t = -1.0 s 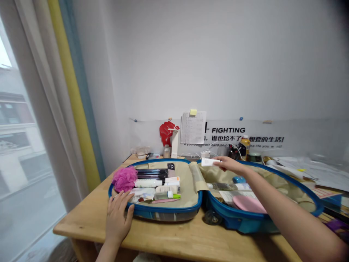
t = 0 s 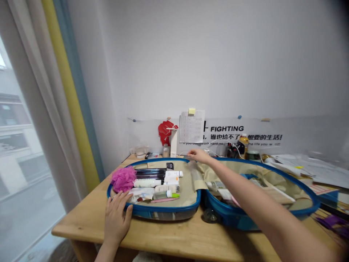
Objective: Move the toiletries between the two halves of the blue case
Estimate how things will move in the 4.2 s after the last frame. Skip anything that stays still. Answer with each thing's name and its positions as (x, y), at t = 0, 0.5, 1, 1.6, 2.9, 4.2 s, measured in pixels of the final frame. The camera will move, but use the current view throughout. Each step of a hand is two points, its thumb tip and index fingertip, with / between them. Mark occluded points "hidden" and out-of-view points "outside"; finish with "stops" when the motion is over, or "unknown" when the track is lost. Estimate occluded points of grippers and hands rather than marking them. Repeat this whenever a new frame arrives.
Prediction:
clear bottle with white cap: (215, 185) (213, 184) (194, 155) (145, 175) (151, 174) (151, 174)
small blue bottle: (246, 176) (246, 176) (246, 176) (246, 176) (235, 176) (136, 186)
right hand: (186, 161)/(186, 159) (212, 184)/(212, 183) (197, 159)/(195, 155) (147, 176)/(147, 173) (226, 166)/(228, 165) (135, 187)/(137, 181)

